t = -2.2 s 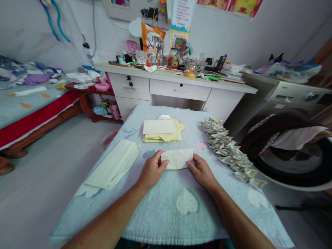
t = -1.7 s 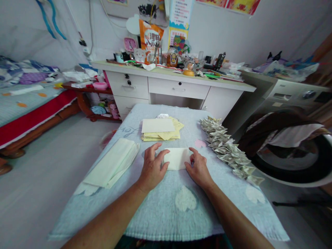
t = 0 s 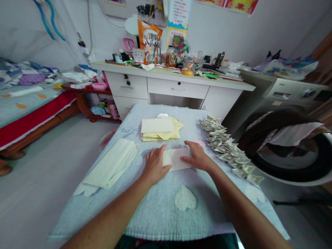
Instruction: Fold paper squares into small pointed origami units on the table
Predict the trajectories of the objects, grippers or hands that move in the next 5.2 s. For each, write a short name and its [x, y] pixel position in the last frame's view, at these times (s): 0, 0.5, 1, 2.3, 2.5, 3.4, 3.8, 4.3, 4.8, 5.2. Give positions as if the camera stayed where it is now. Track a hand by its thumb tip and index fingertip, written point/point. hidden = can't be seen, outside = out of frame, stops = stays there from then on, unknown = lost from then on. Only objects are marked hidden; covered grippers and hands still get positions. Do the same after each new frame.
left hand: [168, 166]/[166, 147] [168, 166]/[163, 140] [167, 155]/[166, 156] [162, 151]/[161, 152] [163, 151]/[161, 152] [162, 150]/[161, 152] [163, 152]/[161, 151] [161, 151]/[160, 152] [159, 151]/[159, 152] [158, 153]/[160, 155]
right hand: [183, 158]/[184, 143] [181, 156]/[180, 152] [180, 154]/[181, 150] [180, 154]/[182, 156] [180, 153]/[182, 156] [180, 153]/[183, 156] [181, 153]/[183, 156] [180, 153]/[183, 157] [180, 153]/[183, 157] [179, 155]/[180, 158]

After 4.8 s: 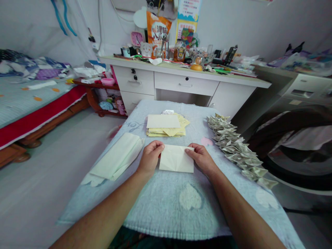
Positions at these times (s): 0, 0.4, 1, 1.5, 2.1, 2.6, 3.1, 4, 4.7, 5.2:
left hand: [165, 146]/[164, 148] [163, 149]/[165, 151] [163, 150]/[164, 151] [166, 153]/[171, 155] [172, 165]/[171, 155] [165, 162]/[171, 155] [167, 166]/[170, 155] [162, 168]/[171, 155] [161, 169]/[172, 154] [172, 160]/[170, 154]
right hand: [186, 150]/[189, 155] [185, 152]/[185, 155] [185, 153]/[188, 154] [185, 153]/[188, 152] [184, 157]/[181, 156] [173, 165]/[180, 155] [183, 165]/[180, 156] [175, 167]/[180, 159] [176, 169]/[180, 151] [188, 173]/[184, 160]

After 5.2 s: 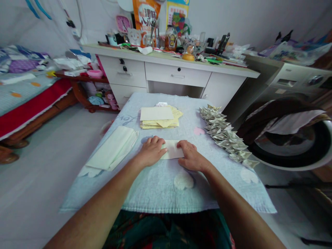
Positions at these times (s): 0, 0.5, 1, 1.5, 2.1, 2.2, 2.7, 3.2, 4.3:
left hand: [166, 149]/[164, 144] [169, 154]/[169, 145] [171, 156]/[173, 151] [172, 155]/[174, 150] [174, 157]/[177, 149] [173, 156]/[176, 149] [167, 155]/[175, 148] [167, 155]/[175, 148] [160, 157]/[167, 146]
right hand: [181, 159]/[177, 149] [187, 156]/[186, 153] [184, 156]/[184, 153] [183, 154]/[184, 157] [182, 158]/[176, 158] [181, 158]/[175, 158] [171, 157]/[174, 149] [187, 158]/[189, 146] [167, 157]/[172, 140]

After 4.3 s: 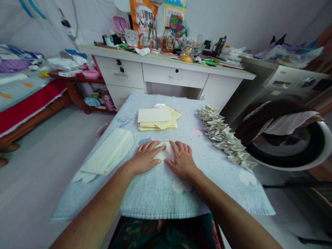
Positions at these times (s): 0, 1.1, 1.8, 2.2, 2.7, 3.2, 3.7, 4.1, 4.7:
pale cream folded paper sheet: [166, 151] [168, 152] [170, 139] [169, 141] [173, 148] [170, 151] stops
left hand: [158, 160]/[165, 148] [162, 156]/[160, 138] [164, 145]/[159, 134] [163, 145]/[162, 136] [167, 151]/[166, 141] [160, 157]/[166, 158] [164, 158]/[165, 159] stops
right hand: [166, 160]/[170, 142] [174, 149]/[176, 143] [181, 139]/[181, 137] [183, 145]/[183, 131] [175, 165]/[168, 158] [177, 168]/[173, 166] [175, 160]/[178, 163] stops

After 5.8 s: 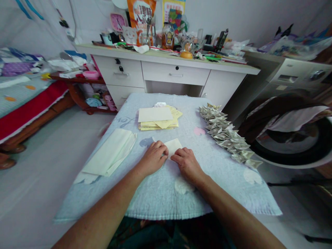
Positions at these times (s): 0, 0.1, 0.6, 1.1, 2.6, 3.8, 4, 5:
pale cream folded paper sheet: [171, 149] [171, 149] [172, 149] [173, 148] [174, 151] [169, 151] [171, 154] [168, 157]
left hand: [165, 155]/[167, 156] [164, 155]/[167, 156] [163, 154]/[167, 155] [166, 156]/[167, 155] [167, 156]/[167, 156] [166, 146]/[161, 137] [168, 149]/[165, 143] [166, 153]/[169, 147]
right hand: [174, 160]/[170, 161] [176, 161]/[171, 162] [171, 172]/[169, 162] [170, 177]/[168, 159] [187, 164]/[187, 165] [177, 151]/[179, 145] [177, 145]/[179, 143] [172, 159]/[168, 155]

